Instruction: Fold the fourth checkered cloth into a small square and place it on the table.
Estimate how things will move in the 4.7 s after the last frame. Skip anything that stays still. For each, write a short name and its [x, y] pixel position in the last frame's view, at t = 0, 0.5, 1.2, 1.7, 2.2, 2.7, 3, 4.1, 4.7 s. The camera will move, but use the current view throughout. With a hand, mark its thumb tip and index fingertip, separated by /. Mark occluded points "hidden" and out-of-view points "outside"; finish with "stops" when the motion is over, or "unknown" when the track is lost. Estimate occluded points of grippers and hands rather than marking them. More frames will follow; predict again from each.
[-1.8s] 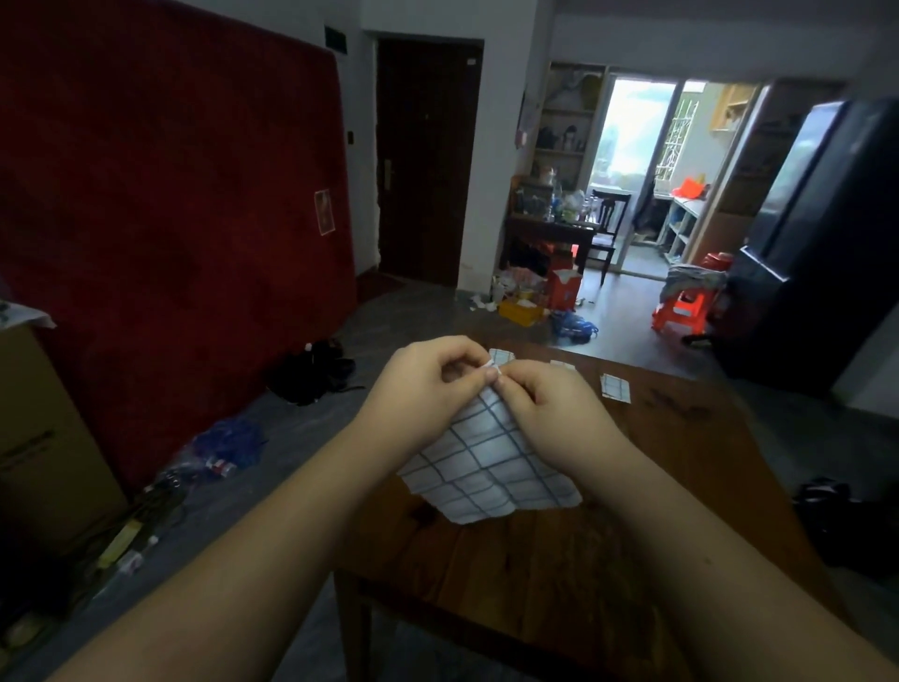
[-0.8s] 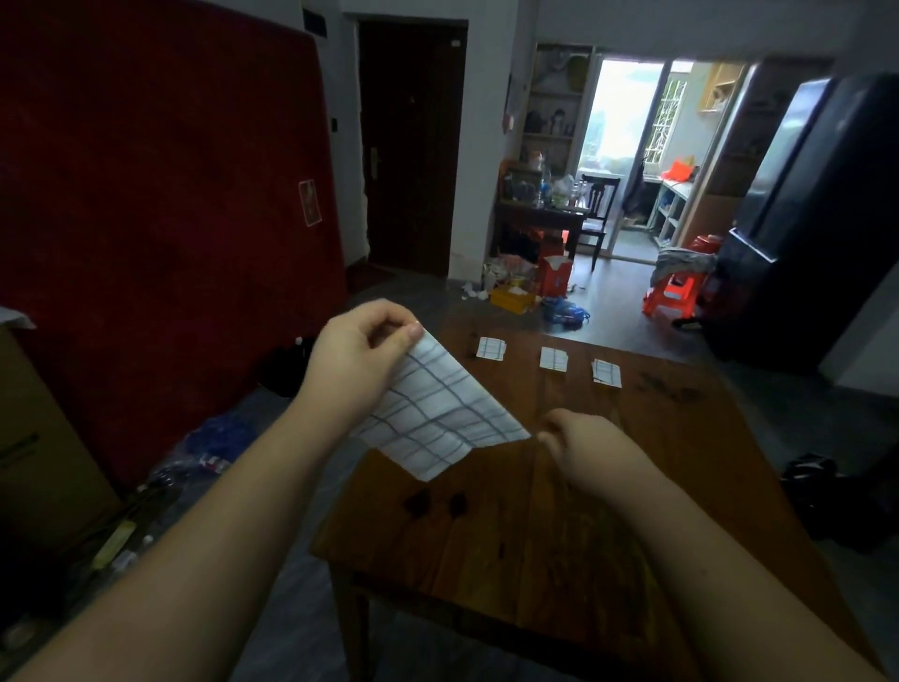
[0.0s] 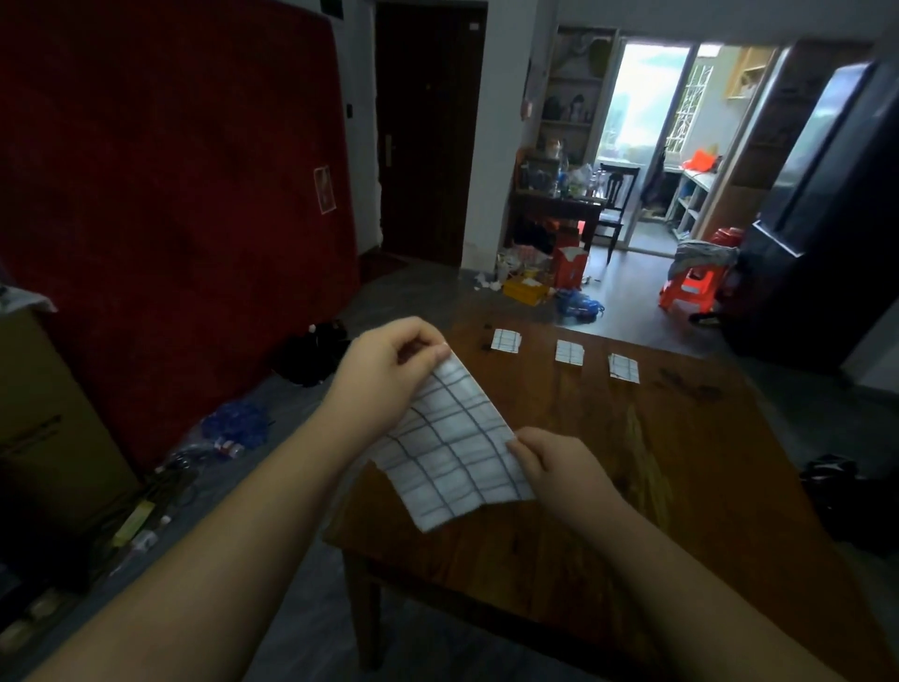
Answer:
white checkered cloth: [449, 443] [451, 424] [468, 508] [492, 492] [482, 509] [486, 466] [468, 444] [501, 485] [534, 472]
left hand: [445, 349]/[451, 352] [449, 341]/[454, 345] [503, 387]/[511, 366] [506, 420]/[520, 421] [501, 420]/[512, 421] [487, 374]/[493, 383] [483, 372]/[492, 378] [530, 415]/[536, 420] [545, 422]/[555, 439]
right hand: [508, 441]/[502, 457] [522, 430]/[517, 396] [514, 434]/[503, 442] [512, 439]/[521, 440] [503, 422]/[498, 434] [548, 412]/[534, 417] [575, 402]/[563, 400] [527, 428]/[522, 409] [552, 418]/[549, 422]

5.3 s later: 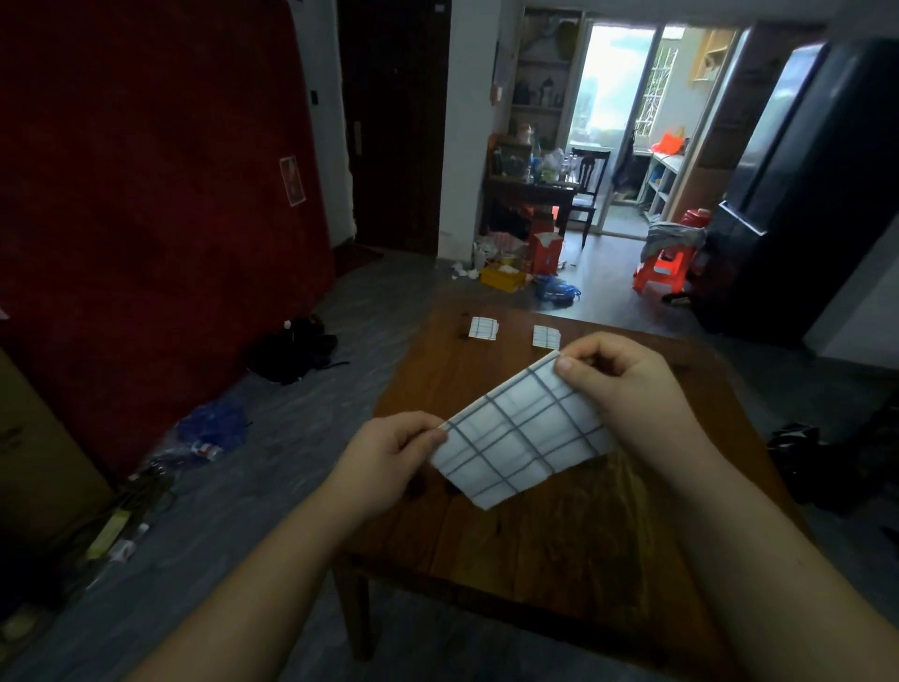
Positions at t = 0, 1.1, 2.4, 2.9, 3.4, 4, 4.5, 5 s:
white checkered cloth: [520, 430] [517, 435] [508, 402] [496, 441] [500, 449] [485, 431] [502, 462] [482, 435]
left hand: [442, 431]/[460, 432] [438, 440]/[460, 443] [453, 389]/[469, 385] [453, 390]/[473, 393] [486, 395]/[492, 388] [456, 380]/[465, 380] [492, 406]/[502, 408] [455, 387]/[464, 388]
right hand: [557, 360]/[553, 364] [559, 365]/[553, 367] [552, 401]/[540, 379] [564, 404]/[540, 412] [494, 398]/[493, 397] [530, 409]/[528, 412] [495, 413]/[495, 416] [532, 420]/[529, 427]

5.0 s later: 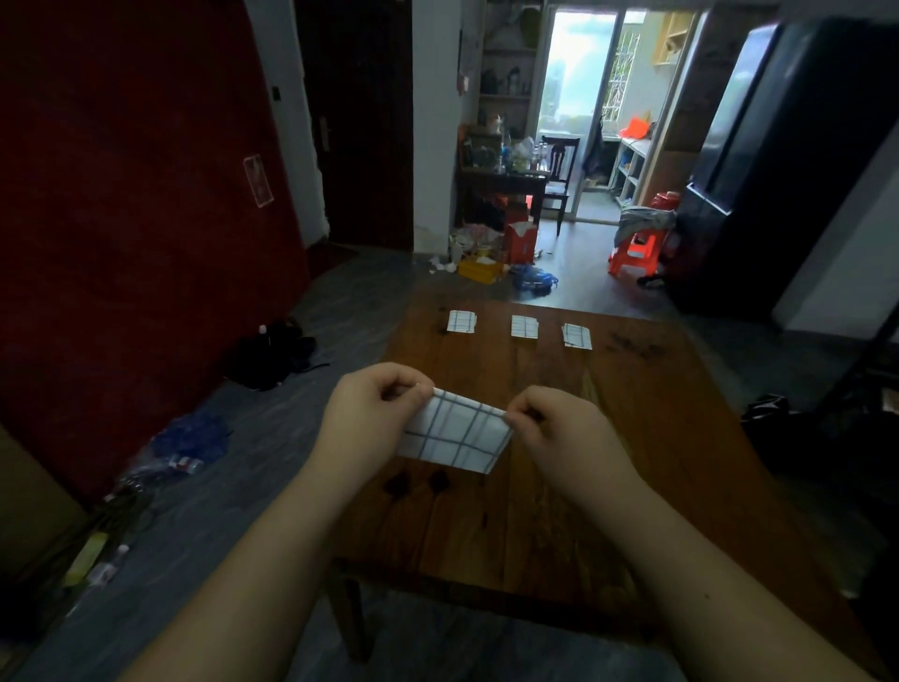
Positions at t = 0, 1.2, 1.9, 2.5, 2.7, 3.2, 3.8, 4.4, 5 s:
white checkered cloth: [457, 432] [525, 454] [579, 415] [600, 398] [549, 407] [262, 446] outside [127, 266] [246, 206]
left hand: [425, 385]/[435, 385] [477, 419]/[489, 419] [522, 388]/[534, 381] [564, 414]/[568, 410] [517, 419]/[523, 418] [223, 473]/[232, 468] outside [103, 264]/[109, 269] [234, 203]/[238, 205]
right hand: [506, 413]/[504, 420] [536, 391]/[535, 399] [596, 363]/[595, 366] [615, 351]/[609, 355] [564, 358]/[551, 363] [291, 430]/[281, 424] [12, 415]/[1, 407] [149, 266]/[149, 267] [256, 207]/[254, 210]

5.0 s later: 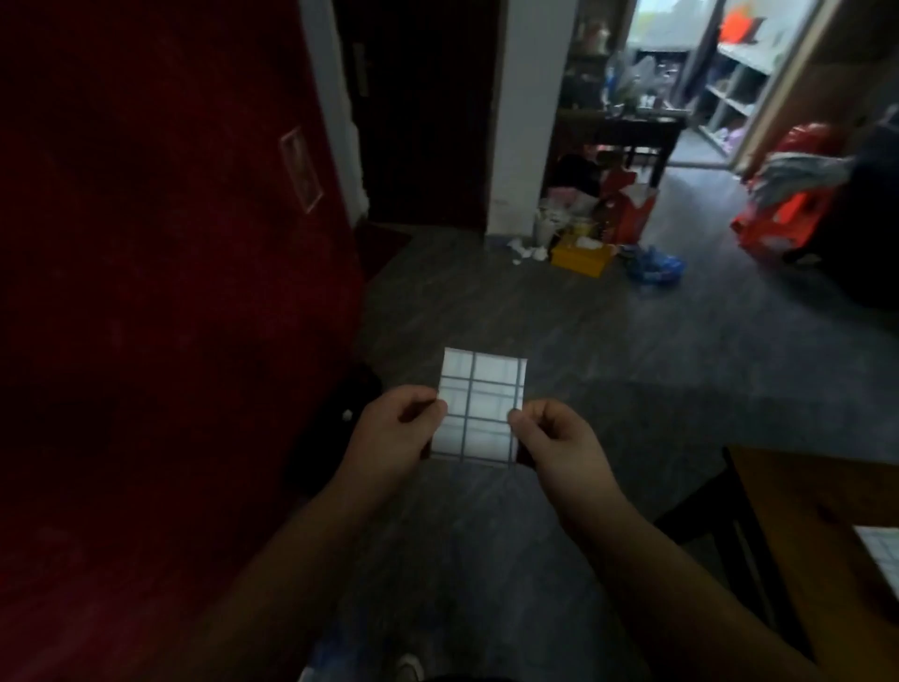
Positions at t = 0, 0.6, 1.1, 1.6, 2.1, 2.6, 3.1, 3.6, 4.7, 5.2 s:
white checkered cloth: [479, 406] [635, 238] [757, 192] outside outside outside outside outside stops
left hand: [444, 403]/[445, 397] [615, 226]/[621, 225] [739, 182]/[744, 181] outside outside outside outside outside outside outside
right hand: [512, 415]/[509, 427] [658, 248]/[652, 254] [778, 200]/[770, 207] outside outside outside outside outside outside outside

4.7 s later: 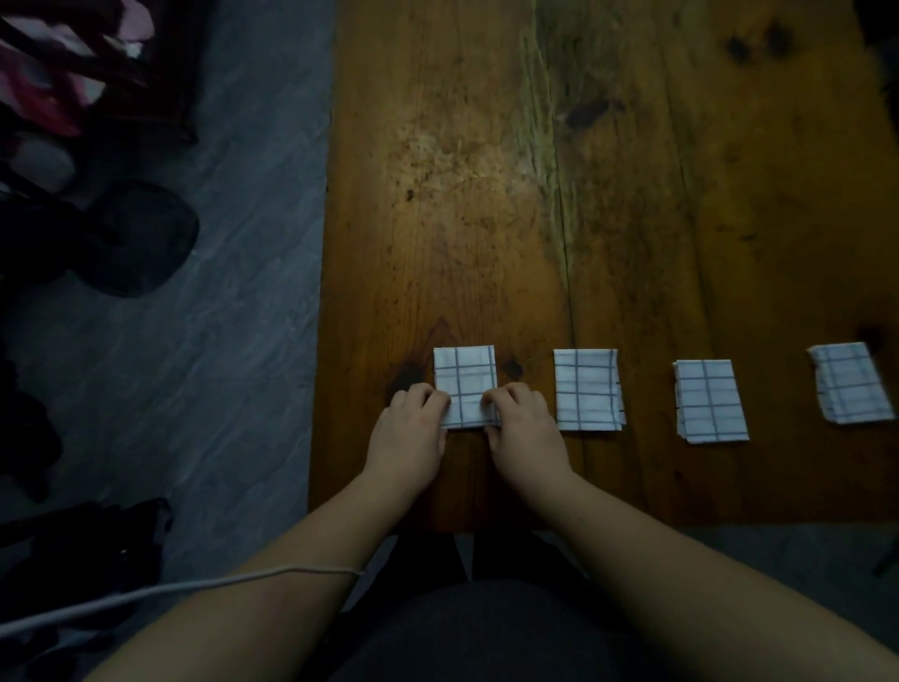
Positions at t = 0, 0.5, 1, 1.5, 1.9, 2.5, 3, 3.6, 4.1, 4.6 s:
folded checkered cloth: [709, 401] [709, 401] [709, 401] [709, 401] [709, 401] [716, 389] [728, 379] stops
left hand: [446, 422]/[447, 395] [561, 423]/[561, 384] [583, 416]/[584, 392] [585, 412]/[585, 389] [662, 416]/[668, 384] [712, 420]/[707, 391] [725, 407]/[719, 378] [771, 405]/[769, 372] [877, 423]/[864, 385] [855, 404]/[843, 379]
right hand: [487, 422]/[484, 395] [606, 436]/[607, 403] [621, 422]/[613, 402] [626, 414]/[618, 393] [713, 420]/[709, 397] [748, 421]/[740, 397] [760, 410]/[751, 387] [815, 402]/[809, 369] outside/[893, 394] [892, 406]/[879, 389]

